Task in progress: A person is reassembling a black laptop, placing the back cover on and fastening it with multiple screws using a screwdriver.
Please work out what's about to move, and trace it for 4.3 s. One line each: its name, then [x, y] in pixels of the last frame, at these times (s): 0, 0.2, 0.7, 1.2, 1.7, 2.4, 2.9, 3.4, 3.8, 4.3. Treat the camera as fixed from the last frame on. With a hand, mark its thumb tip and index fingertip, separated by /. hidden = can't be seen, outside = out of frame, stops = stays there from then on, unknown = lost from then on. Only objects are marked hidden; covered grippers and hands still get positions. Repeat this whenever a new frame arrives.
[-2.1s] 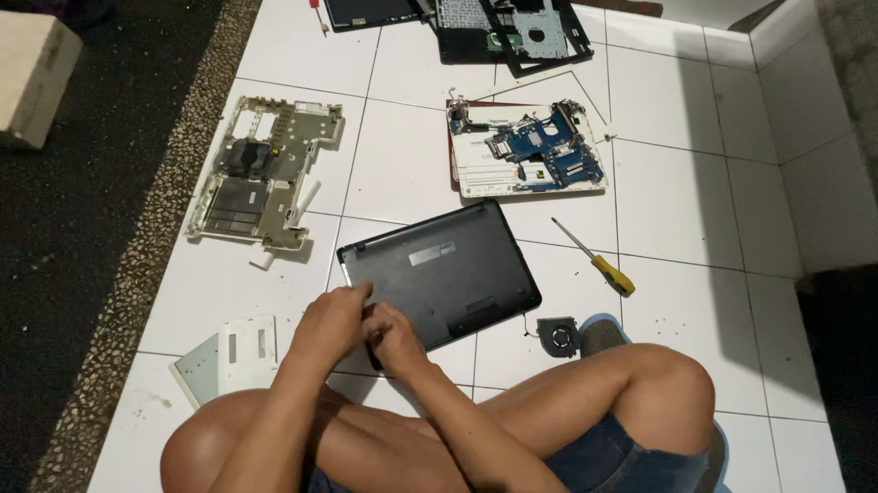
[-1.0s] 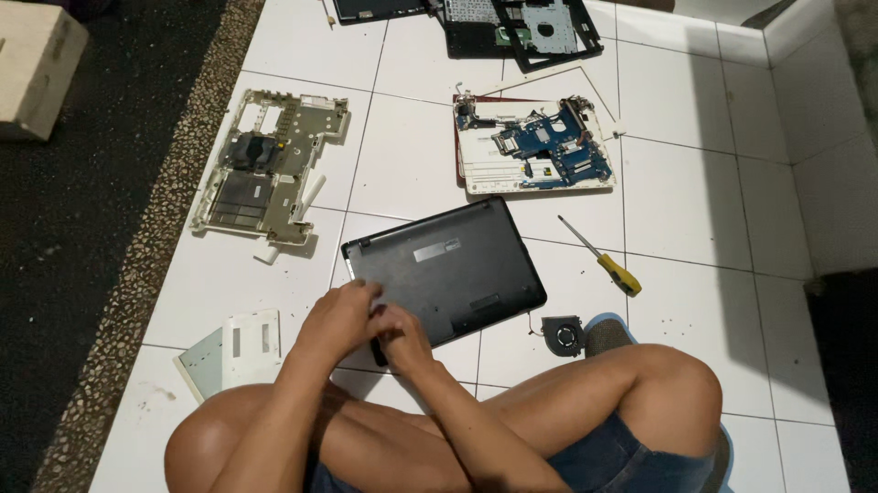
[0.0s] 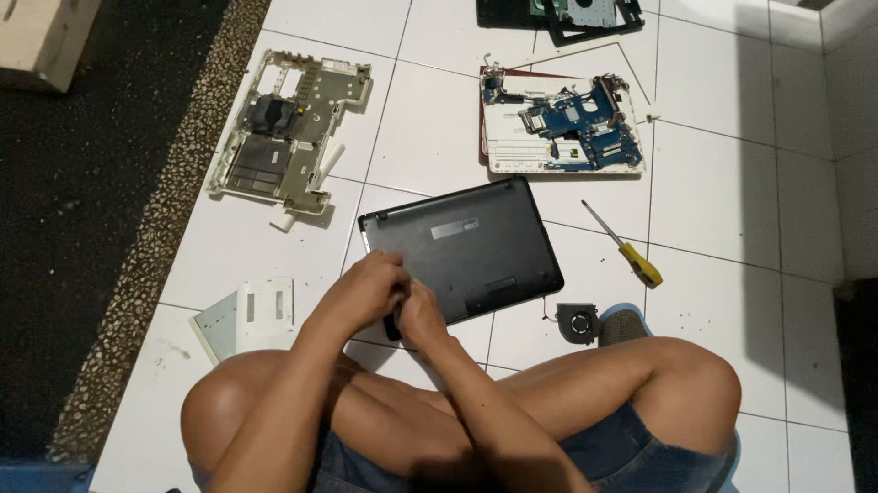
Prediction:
left hand: [400, 296]/[403, 289] [396, 284]/[386, 283] [396, 303]/[400, 286] [401, 299]/[394, 284] [401, 308]/[397, 281] [400, 299]/[394, 281] [394, 297]/[402, 283] [399, 306]/[411, 261] [386, 298]/[397, 280] [396, 303]/[400, 281]

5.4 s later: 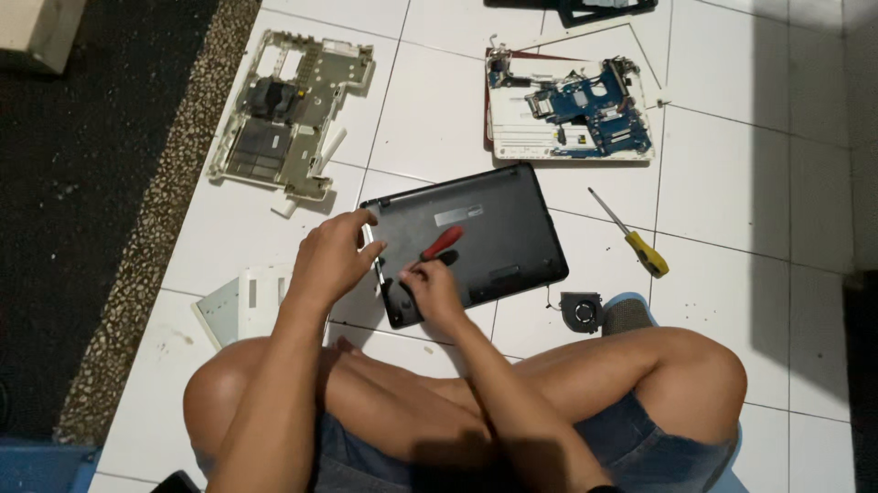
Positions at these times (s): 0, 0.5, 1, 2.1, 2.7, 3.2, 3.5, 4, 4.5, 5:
red-handled screwdriver: [436, 248] [442, 257] [431, 251] [404, 270] [404, 269] hidden hidden hidden [380, 263] hidden
left hand: [378, 247]/[373, 225] [412, 271]/[401, 224] [410, 268]/[410, 264] [289, 204]/[298, 195] [298, 203]/[302, 195] [307, 211]/[314, 196] [309, 211]/[320, 196] [336, 232]/[351, 216] [376, 278]/[393, 255] [392, 263]/[380, 256]
right hand: [401, 272]/[404, 272] [402, 291]/[406, 290] [415, 259]/[420, 247] [396, 279]/[397, 272] [395, 278]/[397, 272] [357, 279]/[384, 279] [411, 274]/[364, 263] [365, 273]/[357, 249] [377, 272]/[371, 255] [452, 280]/[450, 253]

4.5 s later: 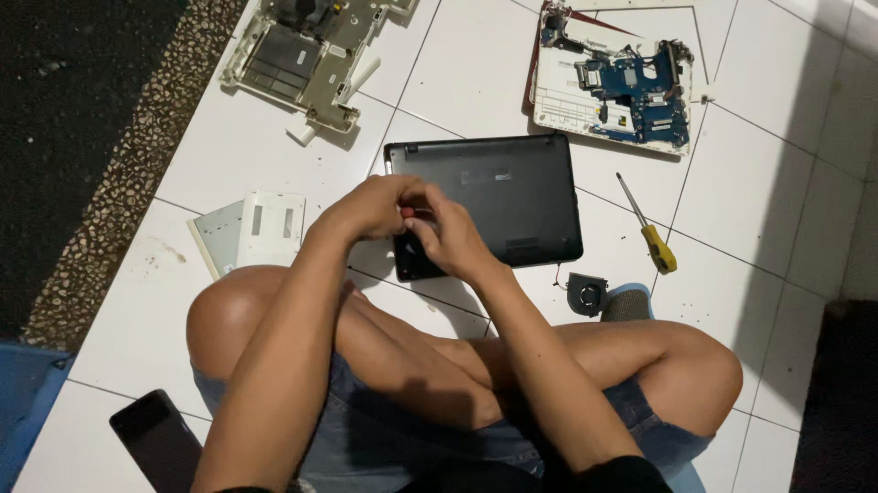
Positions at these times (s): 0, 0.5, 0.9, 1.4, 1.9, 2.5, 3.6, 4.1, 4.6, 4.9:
left hand: [401, 227]/[420, 206] [416, 214]/[403, 205] [412, 229]/[405, 208] [420, 216]/[408, 211] [416, 232]/[405, 227] [414, 237]/[418, 214] [417, 233]/[415, 224] [421, 224]/[402, 219] [424, 227]/[427, 210] [421, 242]/[417, 208]
right hand: [403, 221]/[400, 201] [479, 242]/[482, 214] [579, 235]/[577, 211] [601, 237]/[596, 214] [595, 238]/[587, 218] [596, 238]/[586, 220] [594, 240]/[584, 226] [589, 243]/[579, 226] [585, 244]/[575, 227] [582, 245]/[573, 228]

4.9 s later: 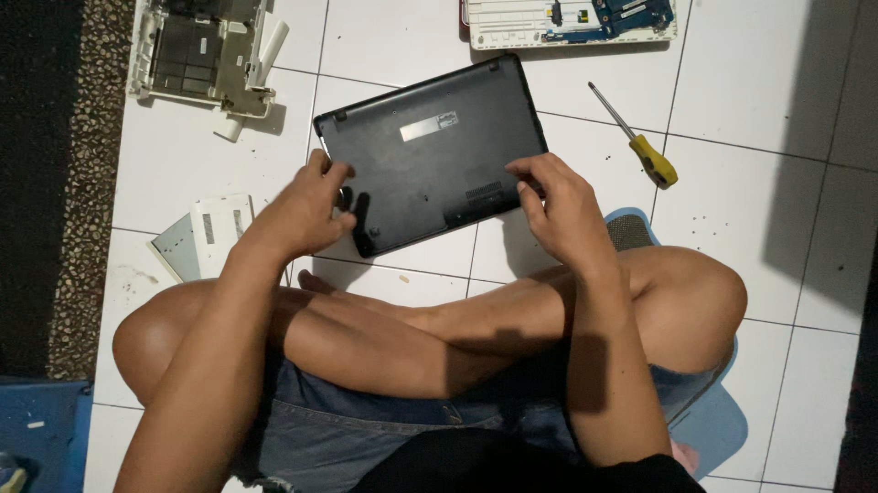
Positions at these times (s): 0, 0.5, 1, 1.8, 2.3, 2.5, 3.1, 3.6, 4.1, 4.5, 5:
red-handled screwdriver: hidden hidden hidden [230, 136] [246, 144] [316, 165] [471, 158] [423, 181] [404, 182] [403, 187] [386, 201]
black laptop: [434, 153] [434, 153] [434, 153] [434, 153] [434, 153] [434, 153] [434, 153] [459, 146] stops
left hand: [358, 218]/[347, 182] [352, 215]/[359, 186] [347, 194]/[335, 192] [246, 150]/[245, 144] [255, 154]/[254, 147] [319, 174]/[324, 153] [319, 218]/[311, 207] [376, 215]/[383, 210] [377, 217]/[377, 208] [380, 220]/[377, 211] [375, 214]/[379, 211]
right hand: [523, 185]/[510, 167] [518, 186]/[505, 171] [514, 189]/[501, 174] [363, 234]/[359, 214] [364, 237]/[355, 219] [371, 217]/[377, 185] [453, 167]/[448, 158] [410, 190]/[413, 176] [390, 190]/[396, 182] [389, 196]/[392, 189] [386, 214]/[387, 200]

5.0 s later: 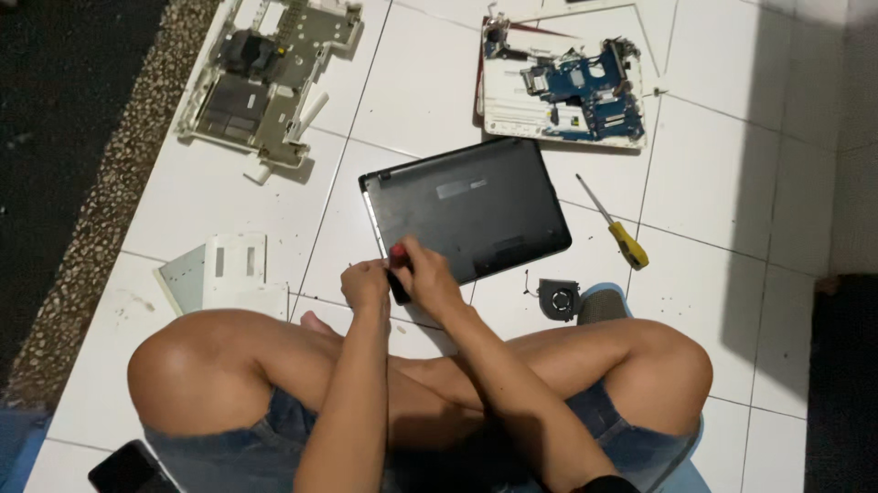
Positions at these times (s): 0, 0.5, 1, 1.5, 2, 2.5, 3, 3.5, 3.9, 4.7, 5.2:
left hand: [380, 266]/[383, 264] [377, 260]/[371, 238] [383, 261]/[400, 255] [398, 245]/[392, 241] [398, 240]/[381, 245] [409, 229]/[382, 246] [404, 244]/[385, 253] [394, 246]/[377, 255] [391, 251]/[381, 257] [393, 242]/[379, 253] [408, 255]/[390, 256]
right hand: [396, 266]/[399, 254] [397, 271]/[390, 258] [400, 270]/[397, 268] [444, 238]/[438, 228] [460, 226]/[453, 218] [396, 257]/[403, 246] [411, 272]/[399, 262] [412, 275]/[394, 267] [410, 275]/[398, 269] [397, 277]/[393, 265] [408, 272]/[402, 281]

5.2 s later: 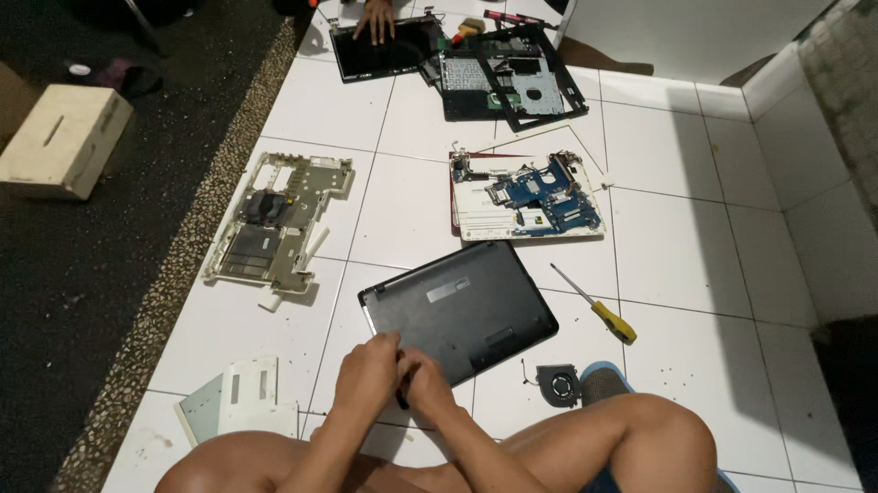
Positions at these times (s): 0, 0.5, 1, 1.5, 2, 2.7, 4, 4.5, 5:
left hand: [406, 358]/[390, 361] [406, 359]/[387, 355] [407, 373]/[401, 339] [386, 365]/[391, 364] [403, 387]/[422, 345] [388, 371]/[393, 365] [404, 364]/[400, 361] [326, 307]/[320, 305] [359, 334]/[364, 329]
right hand: [410, 374]/[405, 384] [407, 371]/[408, 374] [406, 381]/[399, 375] [409, 367]/[392, 353] [401, 380]/[396, 359] [403, 366]/[395, 355] [395, 373]/[396, 354] [398, 361]/[402, 346] [416, 361]/[418, 353]

